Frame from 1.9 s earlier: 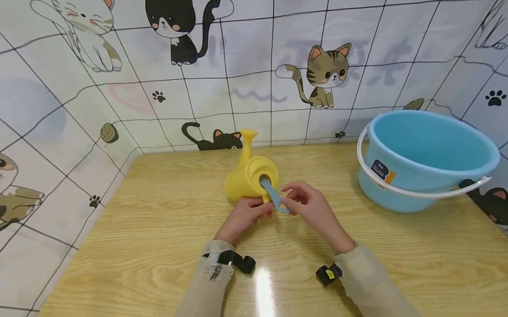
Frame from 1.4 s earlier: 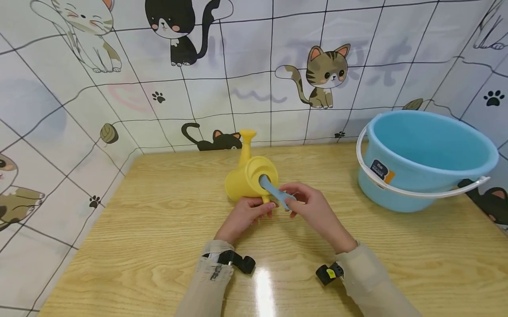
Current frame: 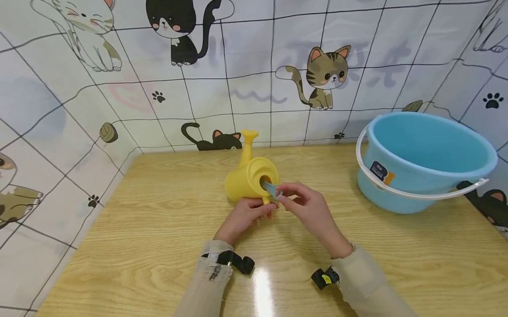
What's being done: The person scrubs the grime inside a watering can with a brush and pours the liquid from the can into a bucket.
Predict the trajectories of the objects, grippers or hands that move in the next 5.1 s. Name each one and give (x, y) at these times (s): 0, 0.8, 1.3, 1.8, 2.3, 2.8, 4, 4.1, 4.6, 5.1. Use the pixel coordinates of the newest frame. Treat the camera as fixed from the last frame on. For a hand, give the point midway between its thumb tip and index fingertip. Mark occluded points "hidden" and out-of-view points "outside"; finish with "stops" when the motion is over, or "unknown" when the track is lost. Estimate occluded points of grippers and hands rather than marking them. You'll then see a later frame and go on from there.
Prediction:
yellow watering can: (249, 180) (248, 179) (248, 179) (247, 180) (246, 178) (242, 177) stops
blue scrub brush: (272, 191) (277, 185) (281, 182) (285, 179) (287, 175) (292, 167) (313, 172) (313, 174) (312, 183) (309, 195)
left hand: (277, 208) (276, 208) (276, 206) (276, 207) (274, 206) (271, 203) (264, 195) stops
right hand: (282, 194) (291, 183) (299, 183) (306, 177) (314, 173) (322, 170) (325, 174) (324, 177) (322, 192) (320, 219)

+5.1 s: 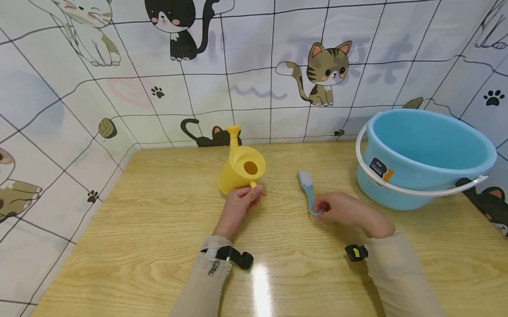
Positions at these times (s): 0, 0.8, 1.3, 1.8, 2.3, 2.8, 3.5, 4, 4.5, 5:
yellow watering can: (240, 171) (240, 171) (240, 172) (242, 171) (238, 169) (225, 162) (239, 133) (263, 125) (295, 116) (326, 120)
light blue bucket with white handle: (423, 159) (423, 159) (423, 159) (423, 159) (423, 161) (414, 162) (398, 163) (394, 163) stops
left hand: (265, 192) (264, 192) (265, 193) (265, 197) (260, 188) (242, 182) (262, 150) (292, 144) (321, 147) (350, 155)
right hand: (319, 215) (320, 223) (318, 219) (419, 140) (487, 155) (472, 159) (455, 159) (449, 161) (443, 163) (448, 163)

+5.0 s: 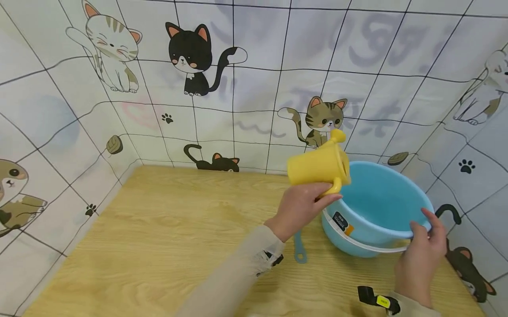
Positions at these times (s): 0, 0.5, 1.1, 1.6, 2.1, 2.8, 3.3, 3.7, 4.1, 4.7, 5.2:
yellow watering can: (318, 166) (324, 164) (335, 162) (341, 163) (346, 163) (346, 163) (348, 164) (347, 164) (348, 164) stops
left hand: (337, 202) (342, 194) (352, 193) (354, 194) (357, 195) (354, 193) (353, 195) (353, 194) (353, 196) stops

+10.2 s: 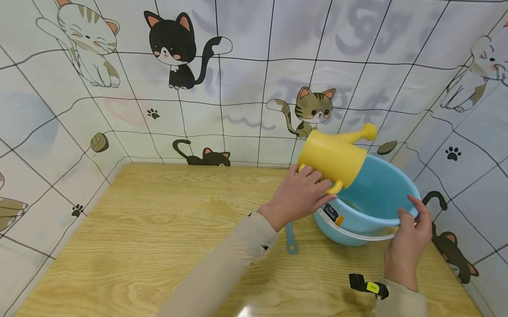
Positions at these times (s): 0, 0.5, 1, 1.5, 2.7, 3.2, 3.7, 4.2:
yellow watering can: (333, 158) (327, 156) (326, 155) (324, 155) (306, 155) (300, 158) (300, 157) (296, 159)
left hand: (334, 193) (329, 193) (326, 192) (323, 190) (318, 191) stops

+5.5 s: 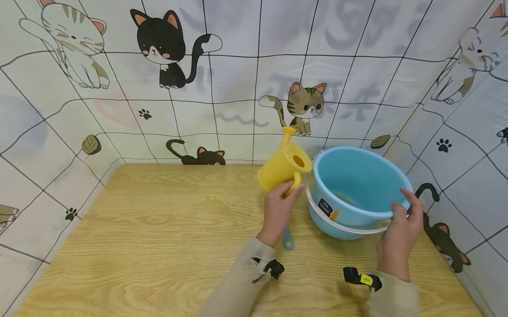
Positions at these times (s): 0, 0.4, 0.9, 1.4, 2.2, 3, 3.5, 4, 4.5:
yellow watering can: (284, 167) (286, 171) (289, 172) (273, 177) (231, 178) (207, 179) (187, 182) (171, 190) (160, 194)
left hand: (306, 186) (304, 189) (297, 192) (280, 196) (233, 191) (200, 192) (178, 196) (162, 205) (154, 206)

